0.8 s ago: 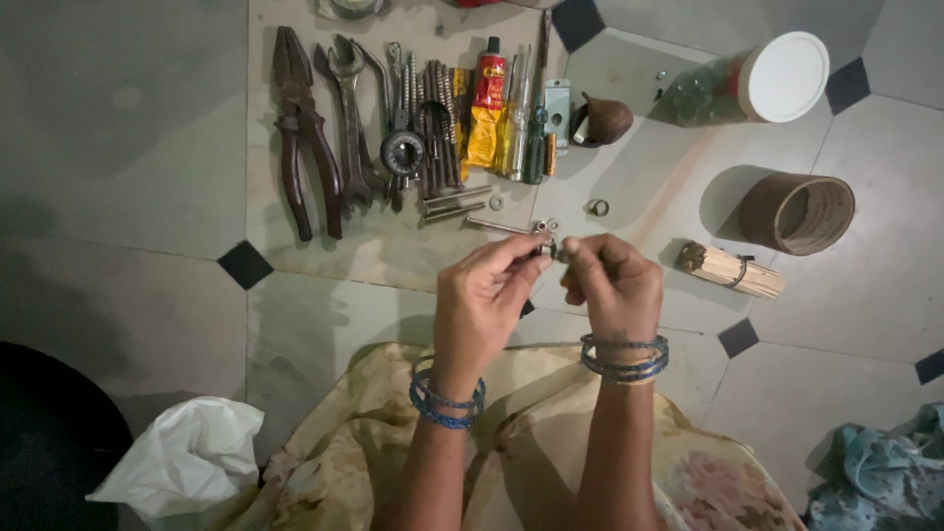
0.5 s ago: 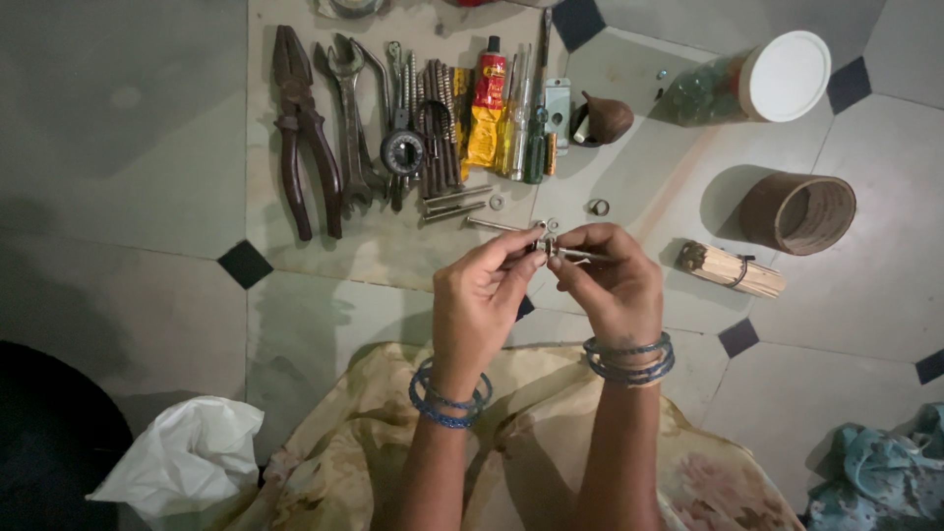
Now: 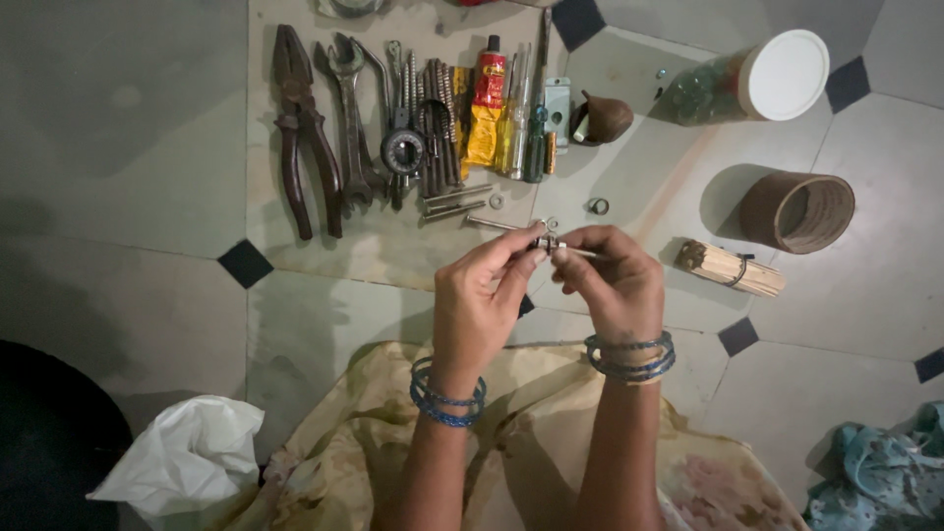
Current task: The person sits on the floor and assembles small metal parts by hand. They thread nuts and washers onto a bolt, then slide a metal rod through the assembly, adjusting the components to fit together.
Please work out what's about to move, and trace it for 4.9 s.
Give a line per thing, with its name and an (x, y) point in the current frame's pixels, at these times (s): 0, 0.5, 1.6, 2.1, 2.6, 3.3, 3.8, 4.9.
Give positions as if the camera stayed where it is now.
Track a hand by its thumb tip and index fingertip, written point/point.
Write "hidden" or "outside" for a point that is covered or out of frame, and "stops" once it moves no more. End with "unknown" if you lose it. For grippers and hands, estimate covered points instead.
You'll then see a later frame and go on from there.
right hand: (568, 252)/(568, 245) (570, 248)/(566, 247) (583, 234)/(568, 244) (580, 241)/(570, 238) (576, 243)/(568, 240) (568, 259)/(566, 245) stops

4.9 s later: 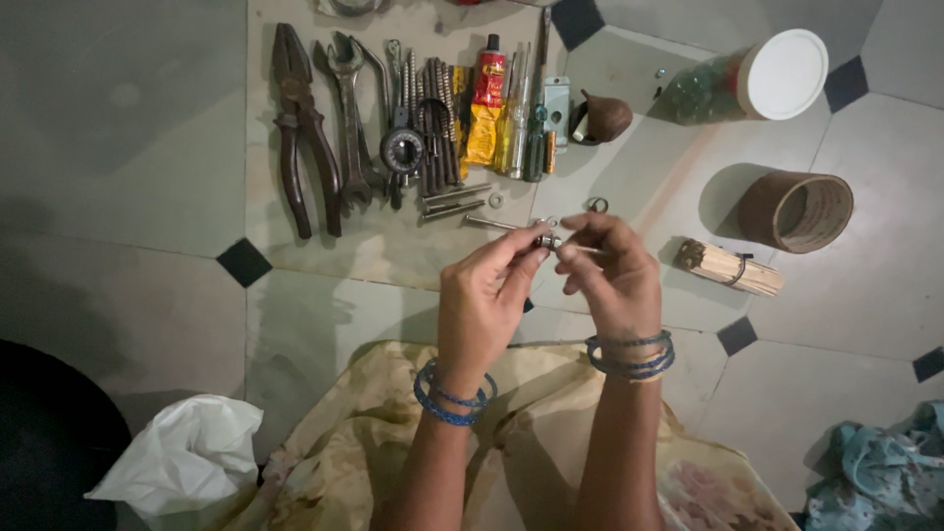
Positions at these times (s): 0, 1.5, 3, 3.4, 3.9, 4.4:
long steel bolt: (571, 246) (569, 250) (545, 217) (561, 229) (563, 232) (563, 222)
steel hex nut: (556, 243) (550, 247) (518, 231) (530, 239) stops
small steel washer: hidden hidden hidden (610, 217) (607, 225) (542, 236)
left hand: (539, 253)/(540, 223) (537, 253)/(541, 223) (518, 248)/(518, 218) (522, 250)/(530, 224) stops
right hand: (570, 252)/(571, 243) (557, 257)/(563, 238) (589, 227)/(588, 213) (617, 226)/(615, 211) (623, 224)/(618, 207) (548, 235)/(550, 232)

